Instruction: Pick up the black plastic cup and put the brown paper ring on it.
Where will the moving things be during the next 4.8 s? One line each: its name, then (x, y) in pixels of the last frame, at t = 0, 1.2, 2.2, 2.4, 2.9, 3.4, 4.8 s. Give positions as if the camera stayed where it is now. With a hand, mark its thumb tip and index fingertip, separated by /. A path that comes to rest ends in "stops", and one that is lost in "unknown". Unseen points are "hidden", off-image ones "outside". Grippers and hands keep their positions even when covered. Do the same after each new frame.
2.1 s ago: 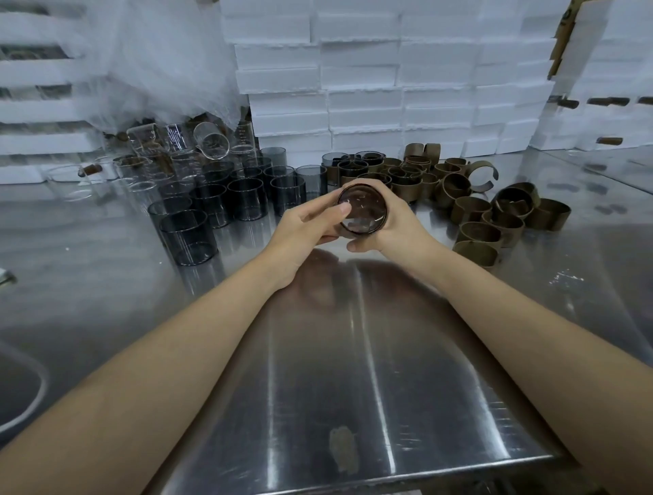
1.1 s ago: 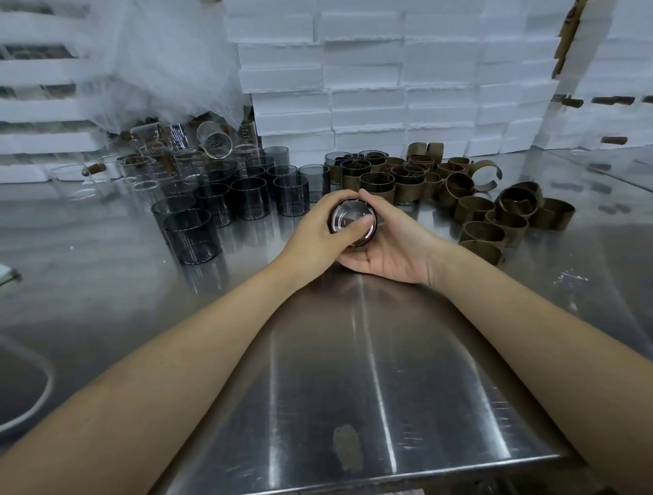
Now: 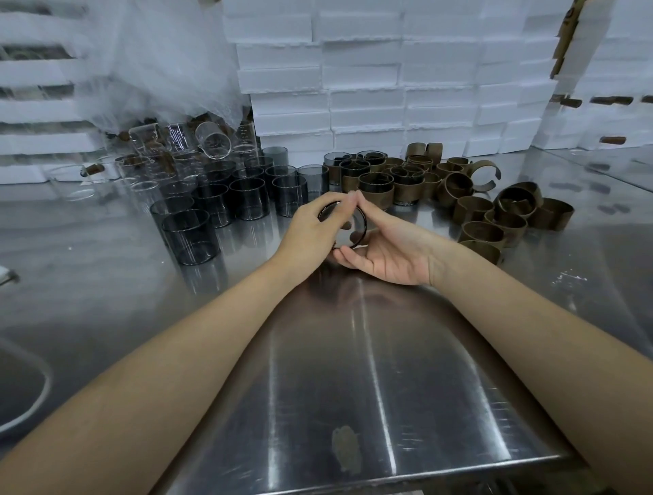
black translucent plastic cup: (343, 225) (368, 197) (354, 205) (354, 210) (355, 204) (328, 200) (351, 210)
left hand: (355, 191)/(365, 199) (383, 224)/(396, 206) (361, 197)/(377, 207) (368, 220)/(366, 203) (390, 221)/(384, 213) (342, 188)/(361, 194) (350, 197)/(364, 208)
right hand: (350, 194)/(323, 232) (361, 231)/(359, 206) (333, 239)/(358, 209) (348, 246)/(357, 194) (372, 226)/(352, 217) (363, 236)/(327, 177) (346, 243)/(345, 205)

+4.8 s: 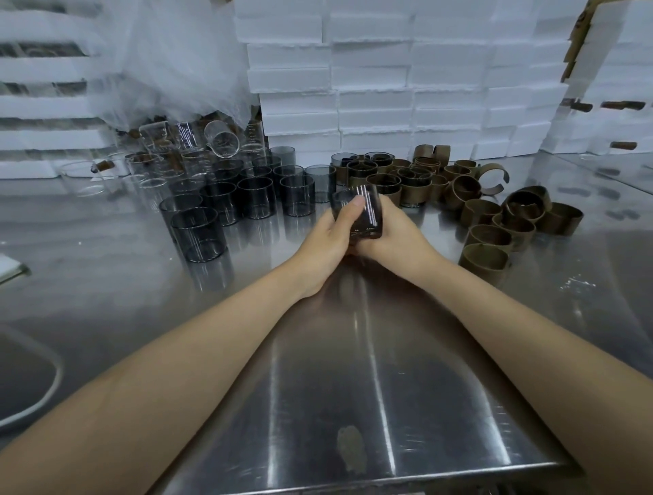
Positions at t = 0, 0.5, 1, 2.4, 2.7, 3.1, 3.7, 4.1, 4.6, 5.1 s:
black translucent plastic cup: (358, 211) (343, 209) (339, 212) (360, 217) (366, 217) (365, 220) (367, 218) (362, 203) (368, 207) (371, 203)
brown paper ring: (485, 262) (489, 257) (387, 235) (370, 212) (373, 214) (373, 211) (369, 213) (362, 200) (369, 208) (370, 203)
left hand: (357, 198)/(371, 209) (339, 191)/(352, 202) (351, 187)/(323, 181) (351, 201)/(361, 196) (382, 226)/(365, 198) (359, 230)/(364, 198) (359, 225)/(365, 197) (345, 192)/(368, 197) (346, 184)/(358, 201) (361, 207)/(346, 193)
right hand: (353, 243)/(352, 205) (397, 242)/(404, 222) (398, 226)/(377, 216) (385, 206)/(395, 231) (384, 205)/(386, 227) (382, 208)/(402, 227) (370, 204)/(388, 215) (378, 183)/(364, 193) (386, 180)/(363, 190) (390, 194)/(369, 183)

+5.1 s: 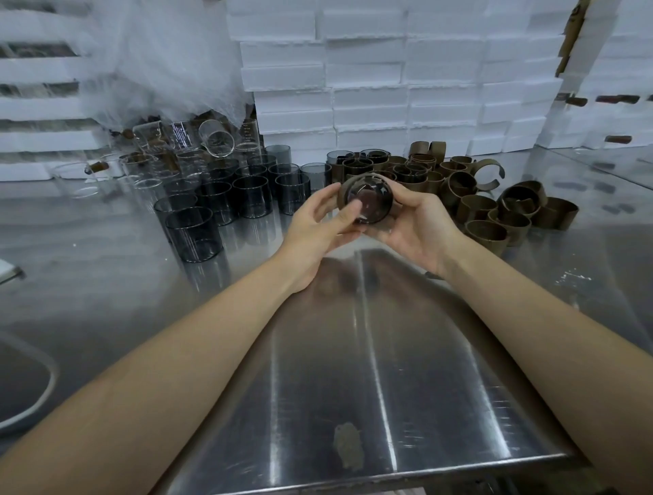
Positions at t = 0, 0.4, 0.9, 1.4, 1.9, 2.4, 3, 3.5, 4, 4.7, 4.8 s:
black translucent plastic cup: (366, 200) (363, 206) (358, 208) (358, 217) (360, 216) (392, 208) (393, 202) (385, 182) stops
brown paper ring: (365, 200) (363, 207) (359, 212) (359, 222) (360, 218) (390, 215) (387, 209) (389, 189) stops
black translucent plastic cup: (194, 235) (194, 235) (194, 235) (194, 235) (194, 235) (194, 235) (237, 229) (331, 219) (356, 211) (365, 207) (365, 208)
left hand: (356, 204)/(342, 191) (335, 236)/(347, 184) (328, 233)/(345, 190) (325, 238)/(349, 199) (336, 240)/(348, 194) (298, 227)/(278, 193) (301, 227)/(291, 204) (354, 226)/(317, 172) (371, 232)/(355, 189) (360, 227)/(360, 191) (356, 223)/(361, 191)
right hand: (385, 191)/(365, 180) (384, 206)/(366, 179) (383, 223)/(364, 180) (379, 241)/(370, 188) (360, 246)/(362, 186) (382, 228)/(396, 209) (401, 204)/(390, 207) (382, 227)/(382, 199) (350, 243)/(353, 198) (354, 241)/(358, 193) (354, 243)/(359, 194)

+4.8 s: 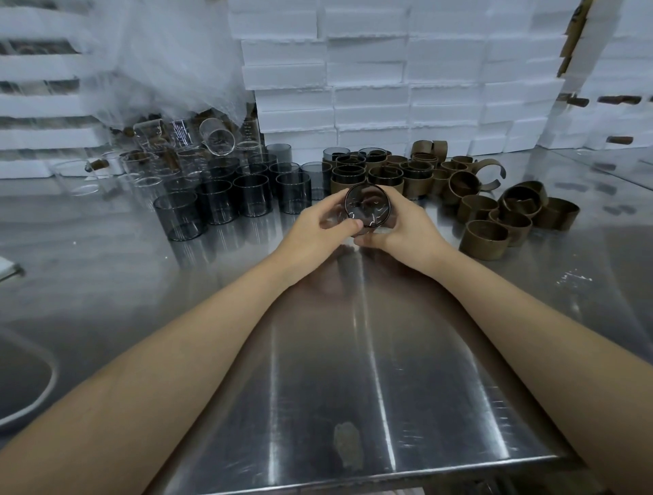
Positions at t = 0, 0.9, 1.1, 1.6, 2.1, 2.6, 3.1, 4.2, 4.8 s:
black translucent plastic cup: (366, 207) (353, 229) (348, 226) (362, 209) (364, 208) (351, 213) (350, 217) (353, 208) (354, 217)
left hand: (356, 222)/(362, 190) (358, 205)/(348, 209) (369, 221)/(344, 201) (365, 229)/(357, 196) (332, 196)/(349, 192) (367, 224)/(350, 182) (333, 187)/(352, 188) (369, 212)/(361, 190) (328, 184)/(353, 189)
right hand: (355, 242)/(359, 193) (362, 237)/(340, 198) (363, 238)/(342, 194) (354, 243)/(353, 193) (355, 245)/(357, 193) (361, 196)/(326, 218) (360, 194)/(338, 221) (367, 189)/(335, 230) (346, 221)/(335, 227)

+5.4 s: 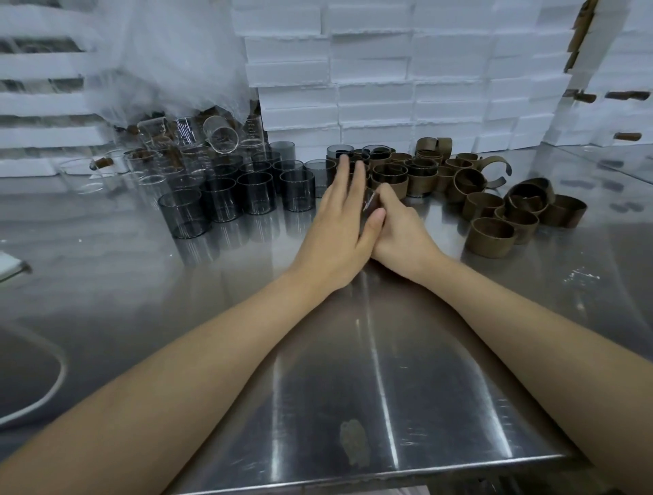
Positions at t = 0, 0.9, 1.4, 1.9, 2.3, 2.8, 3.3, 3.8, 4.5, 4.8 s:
black translucent plastic cup: (368, 203) (362, 209) (328, 201) (345, 193) (342, 208) (340, 209) (346, 214) (348, 214) (362, 212) (362, 213)
brown paper ring: (491, 238) (491, 238) (491, 238) (491, 238) (494, 229) (383, 222) (392, 229) (399, 216) (369, 204) (369, 207)
left hand: (379, 208)/(360, 161) (378, 201)/(380, 197) (336, 173)/(347, 192) (322, 173)/(347, 188) (334, 185)/(321, 191) (352, 187)/(329, 182) (355, 189)/(348, 187) (355, 195)/(354, 197) (372, 215)/(363, 193) (360, 223)/(364, 192)
right hand: (356, 230)/(365, 213) (371, 233)/(351, 189) (350, 252)/(337, 171) (367, 241)/(349, 231) (434, 229)/(442, 216) (406, 212)/(390, 218) (407, 222)/(392, 198) (412, 198)/(400, 196) (384, 195)/(405, 216) (385, 196)/(415, 212)

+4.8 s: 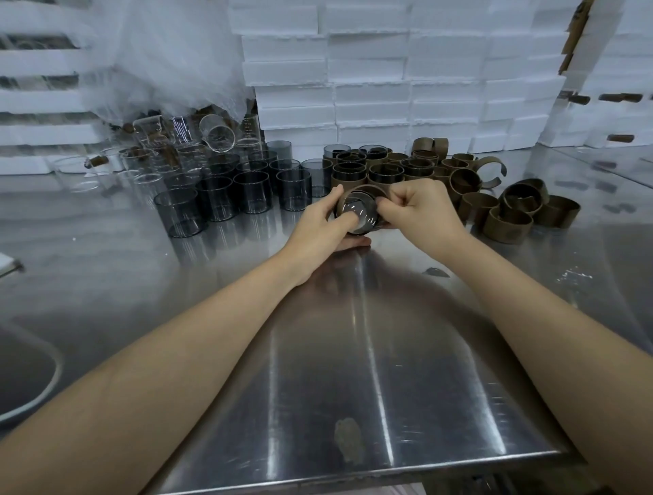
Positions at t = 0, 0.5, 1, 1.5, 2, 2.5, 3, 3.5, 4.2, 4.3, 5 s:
black translucent plastic cup: (358, 212) (361, 213) (354, 197) (365, 191) (371, 195) (349, 203) (351, 209) (355, 217) (374, 212) (381, 208) (380, 196)
brown paper ring: (364, 206) (365, 208) (354, 193) (365, 192) (369, 194) (349, 207) (351, 215) (355, 221) (372, 220) (380, 215) (377, 204)
black translucent plastic cup: (180, 212) (180, 212) (180, 212) (180, 212) (180, 212) (180, 212) (180, 212) (180, 212) (180, 212) (180, 212) (229, 213)
left hand: (356, 222)/(361, 192) (355, 220)/(355, 190) (350, 199)/(357, 180) (346, 177)/(362, 183) (368, 209)/(349, 182) (337, 238)/(344, 184) (333, 241)/(347, 189) (339, 241)/(349, 194) (268, 229)/(236, 176) (258, 224)/(213, 181) (280, 215)/(241, 157)
right hand: (381, 196)/(411, 212) (381, 200)/(405, 215) (367, 187)/(363, 201) (390, 161)/(359, 176) (390, 171)/(364, 174) (380, 222)/(361, 181) (378, 231)/(359, 180) (377, 238)/(363, 206) (366, 225)/(379, 206) (375, 220)/(383, 189) (383, 211)/(377, 217)

